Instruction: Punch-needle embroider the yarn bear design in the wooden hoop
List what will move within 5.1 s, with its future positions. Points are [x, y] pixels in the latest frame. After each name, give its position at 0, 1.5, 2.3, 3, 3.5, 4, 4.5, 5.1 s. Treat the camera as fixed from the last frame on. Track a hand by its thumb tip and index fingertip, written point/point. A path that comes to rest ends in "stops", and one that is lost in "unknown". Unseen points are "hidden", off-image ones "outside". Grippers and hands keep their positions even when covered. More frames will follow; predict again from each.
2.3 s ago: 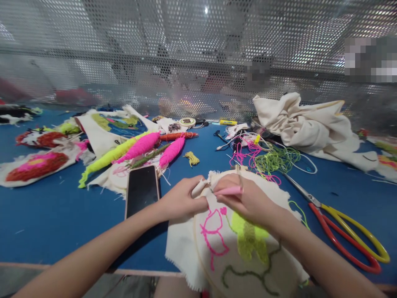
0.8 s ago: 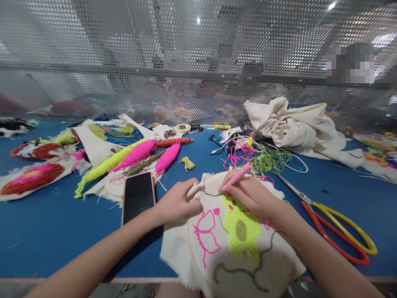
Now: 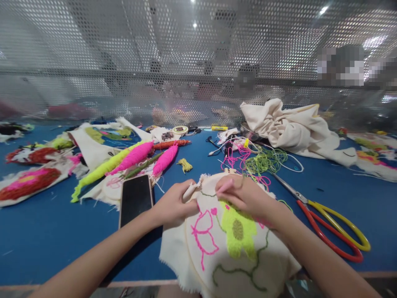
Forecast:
wooden hoop with bear embroidery fabric: [234, 238] [232, 237] [232, 237] [229, 238] [226, 237] [228, 238] stops
pink punch needle: [225, 187] [239, 172] [250, 180] [233, 187] [247, 177] [251, 181] [252, 180] [247, 192]
left hand: [198, 203]/[193, 199] [197, 204]/[194, 199] [197, 204]/[193, 198] [201, 199]/[200, 191] [208, 207]/[206, 189] stops
right hand: [221, 193]/[219, 196] [230, 181]/[228, 185] [233, 187]/[232, 191] [223, 192]/[223, 196] [232, 183]/[230, 186] [232, 186]/[230, 189] [234, 188]/[233, 190] [232, 195]/[231, 197]

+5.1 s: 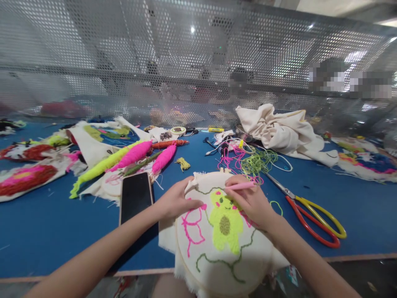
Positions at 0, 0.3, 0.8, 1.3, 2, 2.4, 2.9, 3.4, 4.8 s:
pink punch needle: [240, 186] [249, 181] [246, 183] [251, 181] [265, 180] [257, 184] [254, 187] [253, 191] [279, 184]
right hand: [227, 190]/[226, 191] [233, 186]/[230, 190] [233, 189]/[232, 194] [237, 188]/[235, 192] [248, 185]/[246, 184] [240, 188]/[238, 189] [239, 190]/[238, 191] [241, 194]/[239, 195] [259, 188]/[256, 187]

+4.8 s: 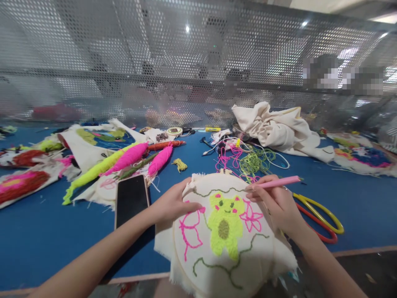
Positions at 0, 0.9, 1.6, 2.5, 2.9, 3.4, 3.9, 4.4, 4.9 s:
pink punch needle: [276, 183] [254, 187] [272, 186] [261, 172] [248, 184] [256, 171] [262, 170] [252, 175] [251, 166]
right hand: [256, 187]/[254, 187] [242, 192]/[241, 194] [254, 190]/[249, 187] [248, 182]/[245, 181] [237, 188]/[238, 190] [245, 179]/[242, 181] [251, 177]/[246, 178] [243, 182]/[241, 183] [245, 176]/[243, 178]

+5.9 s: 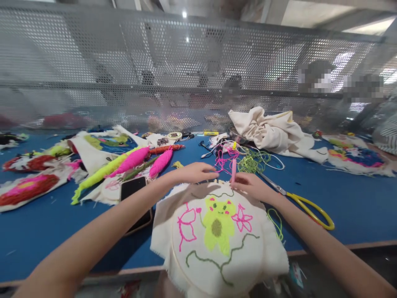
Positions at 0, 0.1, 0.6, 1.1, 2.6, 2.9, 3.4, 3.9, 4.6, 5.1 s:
pink punch needle: [234, 171] [232, 170] [229, 173] [228, 171] [219, 169] [219, 169] [219, 169] [219, 169] [207, 162] [212, 153]
large red and yellow scissors: [301, 204] [301, 204] [292, 204] [293, 202] hidden [286, 221] [281, 218] [281, 219] [290, 207] [302, 214]
left hand: [220, 176]/[218, 177] [235, 170]/[232, 173] [239, 170]/[235, 172] [235, 178]/[232, 166] [224, 171]/[223, 171] [224, 171]/[222, 171] [225, 172]/[223, 171] [226, 171]/[223, 172] [213, 164]/[211, 164] [219, 158]/[216, 158]
right hand: [232, 185]/[232, 187] [230, 184]/[231, 186] [286, 191]/[293, 199] [307, 194]/[312, 201] unknown

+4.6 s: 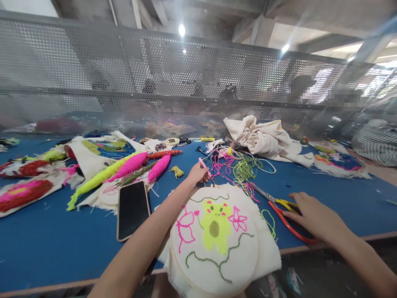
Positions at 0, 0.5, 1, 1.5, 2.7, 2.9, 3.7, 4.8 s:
pink punch needle: [204, 166] [209, 158] [228, 162] [218, 174] [223, 174] [225, 174] [228, 179] [221, 187]
large red and yellow scissors: [283, 209] [293, 216] stops
left hand: [210, 169]/[208, 169] [216, 162]/[213, 162] [187, 190]/[182, 187] [186, 215]/[180, 207] [184, 213]/[199, 193] [184, 213]/[199, 193] [185, 213]/[198, 193] [191, 195]/[186, 196]
right hand: [282, 209]/[287, 202] [221, 171]/[221, 171] [221, 170]/[225, 173] [211, 182]/[212, 184] [212, 186]/[212, 186] [214, 186]/[212, 187] [214, 191]/[212, 192] [206, 188]/[208, 195]

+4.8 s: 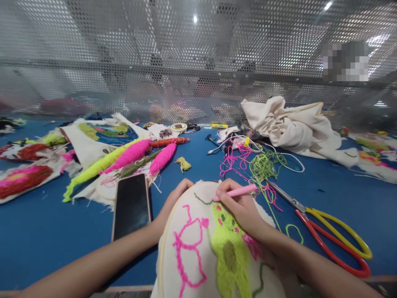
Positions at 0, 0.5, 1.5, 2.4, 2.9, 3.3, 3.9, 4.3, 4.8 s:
pink punch needle: [239, 192] [238, 191] [233, 181] [236, 184] [230, 185] [223, 192] [225, 202] [242, 181] [221, 187]
left hand: [198, 197]/[192, 197] [196, 194]/[190, 196] [194, 209]/[201, 201] [196, 210]/[200, 205] [197, 208]/[203, 199] [198, 208]/[201, 203] [198, 208]/[202, 203] [196, 208]/[198, 206] [198, 210]/[200, 207]
right hand: [218, 191]/[221, 200] [217, 192]/[219, 200] [221, 188]/[219, 193] [224, 190]/[220, 194] [216, 194]/[217, 197] [215, 196]/[217, 199] [217, 196]/[217, 200] [226, 188]/[224, 191] [215, 196]/[216, 196]

